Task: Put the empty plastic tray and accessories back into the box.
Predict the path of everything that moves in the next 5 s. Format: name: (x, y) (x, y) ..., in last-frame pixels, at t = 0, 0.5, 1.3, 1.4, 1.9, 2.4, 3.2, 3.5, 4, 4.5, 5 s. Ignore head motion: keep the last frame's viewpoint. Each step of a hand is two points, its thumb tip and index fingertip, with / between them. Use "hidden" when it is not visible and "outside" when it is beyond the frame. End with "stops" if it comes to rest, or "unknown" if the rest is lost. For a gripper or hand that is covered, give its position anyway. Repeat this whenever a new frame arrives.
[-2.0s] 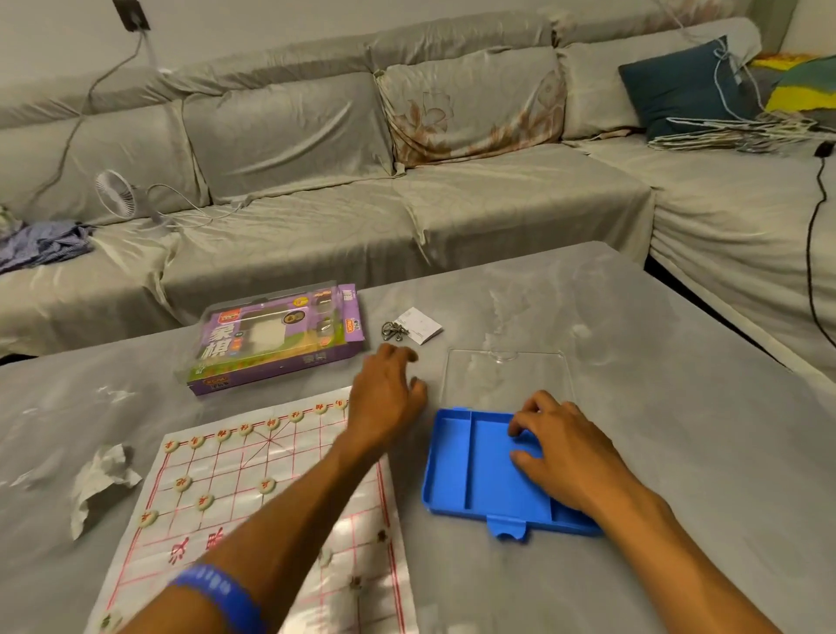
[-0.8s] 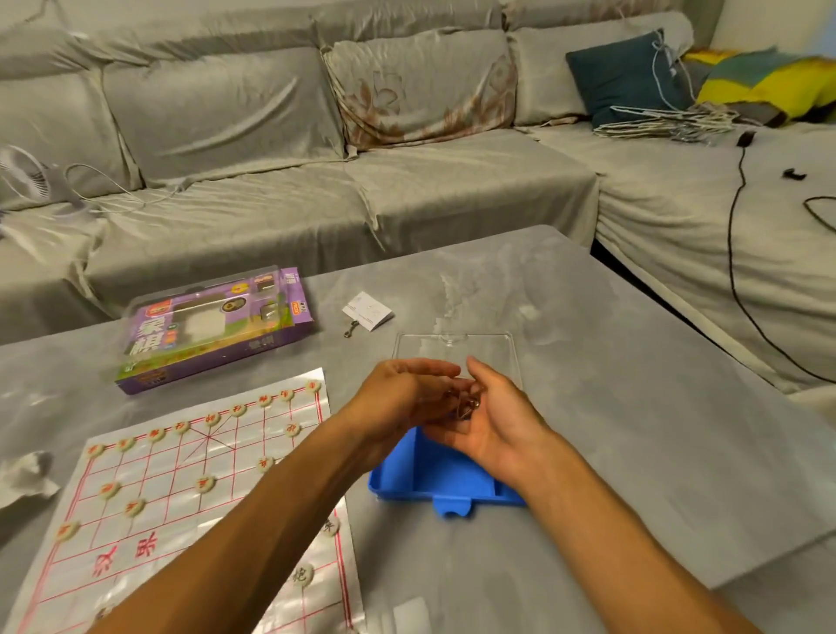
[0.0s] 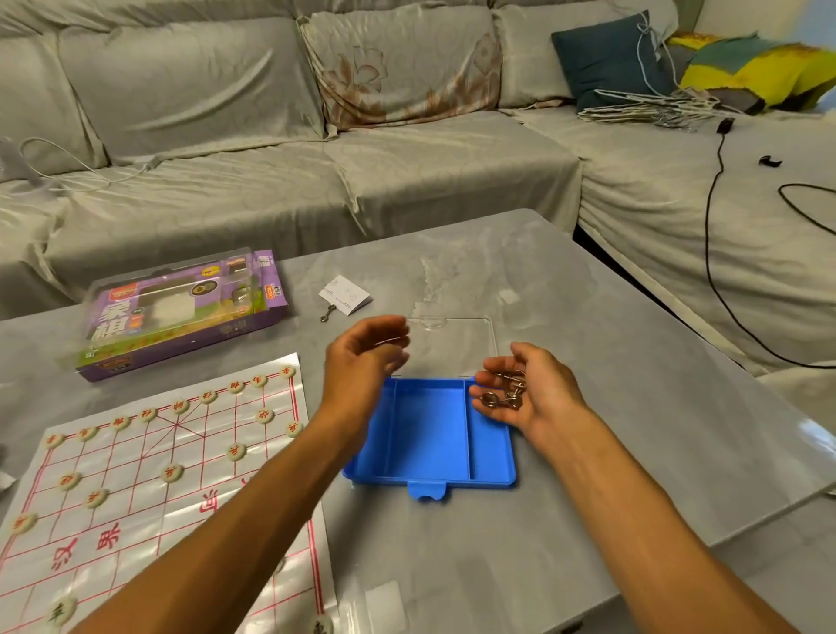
bunch of metal puzzle rings: (504, 392) (485, 429) stops
single metal puzzle piece: (327, 314) (327, 314) (338, 338) (338, 338) (454, 376) (475, 450) stops
folded white paper slip: (345, 294) (345, 294) (345, 294) (345, 294) (345, 294) (345, 294) (351, 295) (347, 294) (369, 290) (428, 431) (428, 432)
left hand: (391, 353)/(401, 323) (338, 330)/(335, 308) (333, 341)/(334, 329) (331, 340)/(335, 332) (443, 395)/(442, 383) (410, 351)/(417, 347) (351, 303)/(348, 302) (352, 309)/(342, 287) (350, 279)/(356, 274) (418, 389)/(434, 390) (425, 392)/(435, 393)
right hand: (506, 347)/(479, 365) (486, 340)/(465, 367) (475, 338)/(460, 365) (477, 339)/(461, 365) (502, 339)/(484, 355) (492, 353)/(478, 373) (470, 354)/(473, 383) (471, 353)/(472, 381) (468, 355)/(471, 384) (489, 365)/(493, 364) (484, 378)/(495, 354)

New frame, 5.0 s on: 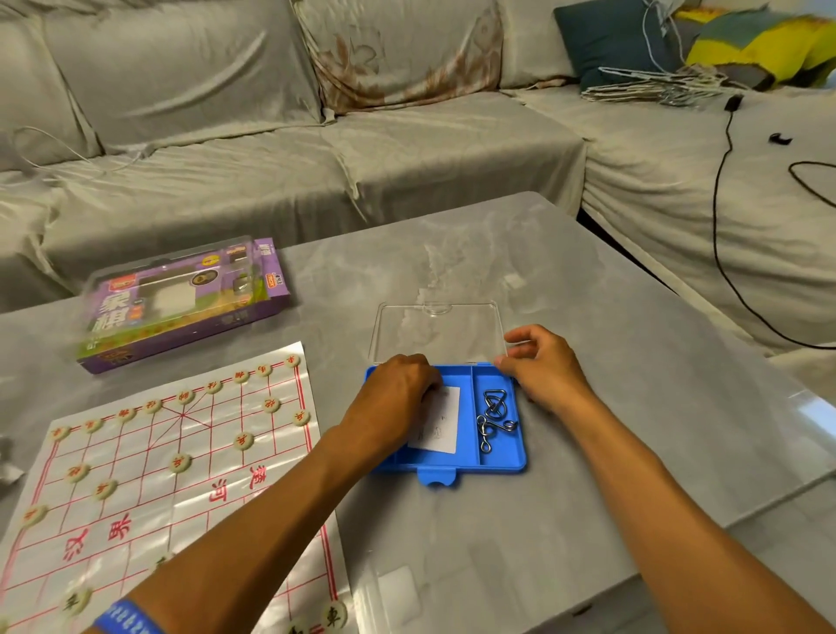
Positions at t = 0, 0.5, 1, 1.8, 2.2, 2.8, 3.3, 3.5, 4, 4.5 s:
left hand: (432, 378)/(442, 379) (423, 367)/(428, 357) (357, 338)/(351, 324) (341, 358)/(360, 344) (413, 426)/(418, 380) (424, 438)/(418, 388) (436, 443)/(419, 387) (437, 441)/(418, 386) (436, 440)/(415, 382) (435, 438)/(406, 374)
right hand: (491, 364)/(502, 339) (490, 395)/(499, 355) (503, 358)/(505, 332) (524, 372)/(499, 354) (457, 444)/(459, 390) (445, 447)/(452, 420) (443, 441)/(457, 389) (444, 441)/(461, 383) (444, 444)/(497, 369) (441, 440)/(503, 365)

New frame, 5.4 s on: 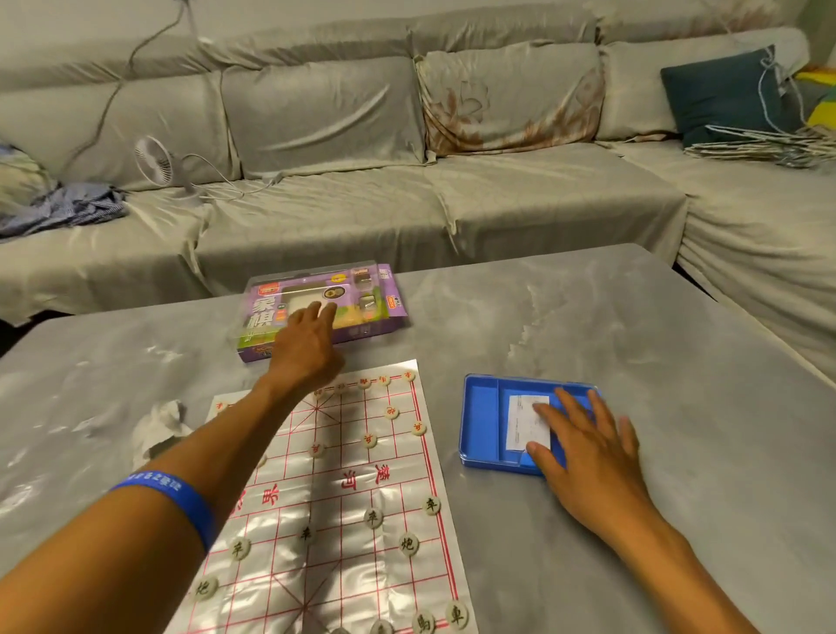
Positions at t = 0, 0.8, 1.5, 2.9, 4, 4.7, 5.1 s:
blue plastic case with clear lid: (533, 425) (549, 427) (645, 457) (558, 407) (560, 415) (574, 414) (574, 414)
bunch of metal puzzle rings: hidden hidden (665, 414) (539, 362) (532, 372) stops
folded white paper slip: (528, 422) (544, 423) (654, 462) (564, 410) (562, 414) (569, 399) (569, 399)
clear plastic tray: (313, 298) (362, 313) (505, 386) (586, 445) (587, 429) stops
left hand: (335, 350)/(331, 303) (368, 344)/(371, 324) (507, 413)/(518, 391) (535, 490)/(543, 459) (549, 487)/(566, 434) (526, 474)/(537, 420) (344, 353)/(348, 316)
right hand: (530, 434)/(534, 393) (598, 457)/(579, 449) (613, 480)/(674, 427) (543, 437)/(563, 371) (559, 415)/(566, 371) (550, 437)/(566, 397) (516, 441)/(499, 384)

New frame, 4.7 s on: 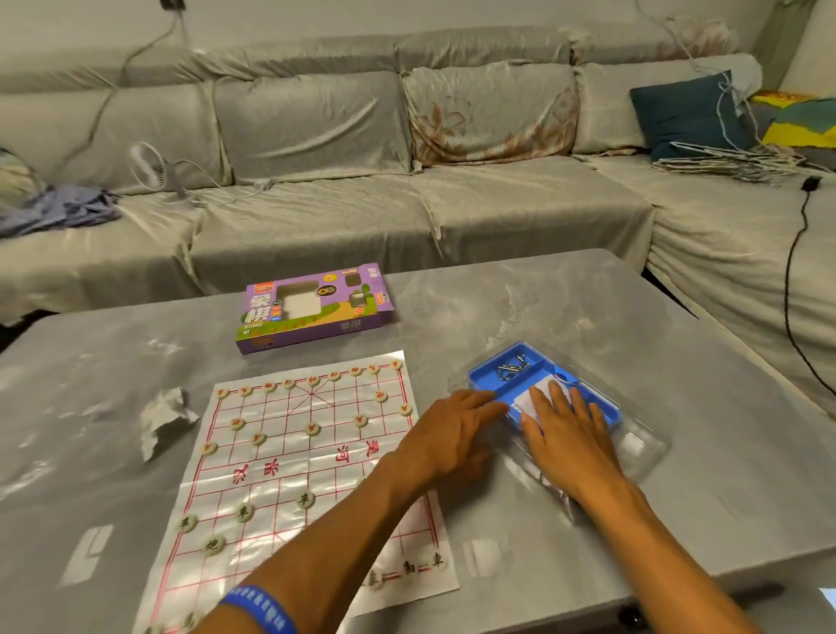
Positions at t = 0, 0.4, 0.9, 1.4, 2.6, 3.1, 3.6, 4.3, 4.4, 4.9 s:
blue plastic case with clear lid: (542, 396) (542, 396) (542, 396) (542, 396) (542, 396) (542, 396) (542, 396) (530, 390) (530, 393) (572, 401)
bunch of metal puzzle rings: (513, 365) (513, 365) (513, 365) (513, 365) hidden hidden hidden hidden hidden (525, 380)
folded white paper slip: (536, 397) (536, 397) (536, 397) (536, 397) hidden hidden hidden (532, 382) (533, 387) (586, 396)
clear plastic tray: (559, 421) (559, 421) (559, 421) (559, 421) (559, 421) (559, 421) (559, 421) (549, 414) (551, 414) (603, 412)
purple cardboard chess box: (313, 307) (313, 307) (311, 305) (367, 259) (523, 368) (512, 364) (502, 350) (471, 328) (470, 327) (463, 322)
left hand: (497, 444)/(507, 398) (336, 343)/(338, 310) (326, 337)/(308, 304) (371, 305)/(360, 290) (490, 374)/(500, 360) (467, 393)/(493, 396) (471, 414)/(487, 353) (462, 384)/(470, 331) (461, 383)/(469, 330) (462, 376)/(473, 327)
right hand: (518, 413)/(533, 380) (489, 419)/(474, 368) (477, 405)/(469, 361) (471, 399)/(471, 363) (622, 359)/(604, 358) (614, 371)/(597, 367) (602, 368)/(593, 367) (598, 436)/(615, 429) (611, 432)/(626, 430) (695, 449)/(679, 425)

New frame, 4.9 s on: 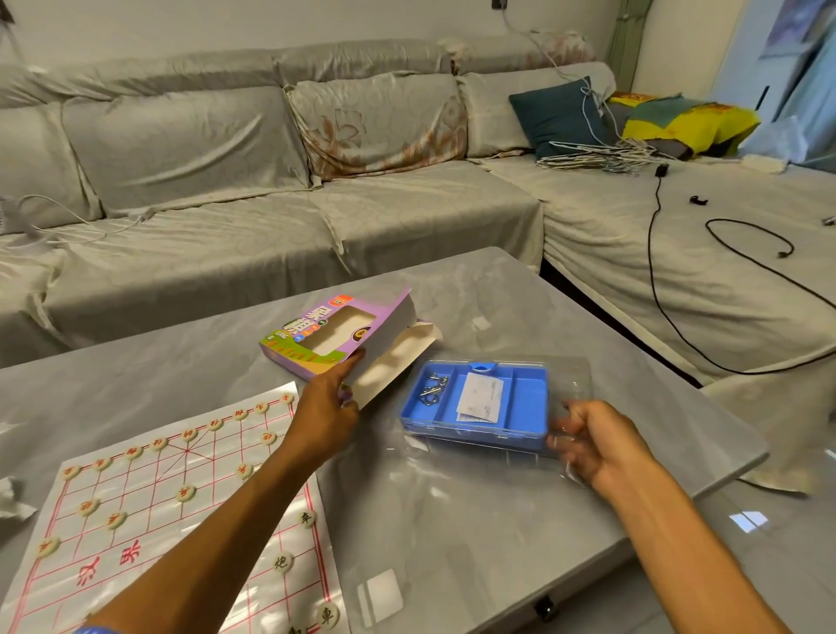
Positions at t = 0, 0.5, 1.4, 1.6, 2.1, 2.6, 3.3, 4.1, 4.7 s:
blue plastic case with clear lid: (477, 401) (481, 388) (481, 378) (486, 382) (485, 378) (473, 381) (470, 382) (430, 386) (398, 367)
bunch of metal puzzle rings: (435, 387) (442, 373) (447, 358) (450, 363) (448, 358) (440, 361) hidden hidden hidden
folded white paper slip: (481, 397) (487, 385) (488, 377) (492, 379) (491, 376) (478, 378) (458, 377) hidden hidden
clear plastic tray: (496, 410) (503, 398) (513, 391) (517, 395) (517, 391) (504, 391) (499, 390) (441, 387) (374, 373)
purple cardboard chess box: (346, 342) (358, 348) (368, 344) (370, 347) (365, 345) (360, 348) (405, 355) (423, 368) (390, 348)
left hand: (352, 400)/(358, 346) (371, 405)/(376, 353) (390, 401)/(389, 354) (389, 400)/(391, 356) (377, 392)/(384, 352) (384, 392)/(384, 349) (418, 412)/(429, 368) (393, 412)/(387, 363) (307, 400)/(329, 340)
right hand: (571, 434)/(558, 413) (578, 425)/(563, 403) (575, 421)/(568, 398) (573, 421)/(570, 408) (576, 416)/(575, 397) (556, 418)/(560, 393) (510, 413)/(518, 392) (489, 373)/(514, 349) (484, 347)/(477, 325)

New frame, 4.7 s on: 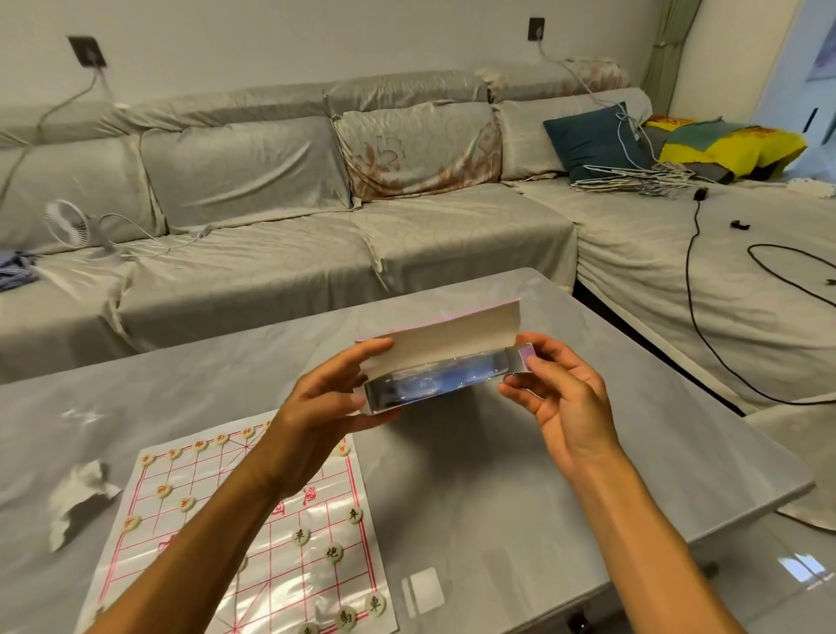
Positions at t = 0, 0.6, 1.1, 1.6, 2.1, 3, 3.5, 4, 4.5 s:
blue plastic case with clear lid: (438, 379) hidden hidden hidden hidden hidden hidden (437, 372) (451, 392)
folded white paper slip: hidden hidden hidden hidden hidden hidden hidden (432, 375) (449, 393)
purple cardboard chess box: (441, 358) (428, 361) (422, 362) (422, 356) (422, 353) (420, 351) (420, 353) (455, 391) (466, 413)
left hand: (372, 400)/(390, 349) (371, 380)/(371, 357) (363, 351)/(367, 328) (363, 342)/(373, 318) (365, 338)/(374, 315) (369, 348)/(371, 314) (372, 353)/(377, 322) (455, 461)/(452, 420) (491, 499)/(495, 463)
right hand: (526, 361)/(520, 341) (499, 362)/(494, 331) (507, 322)/(504, 304) (501, 316)/(499, 299) (504, 311)/(504, 294) (490, 328)/(491, 305) (488, 336)/(492, 321) (529, 377)/(552, 367) (547, 420)/(551, 401)

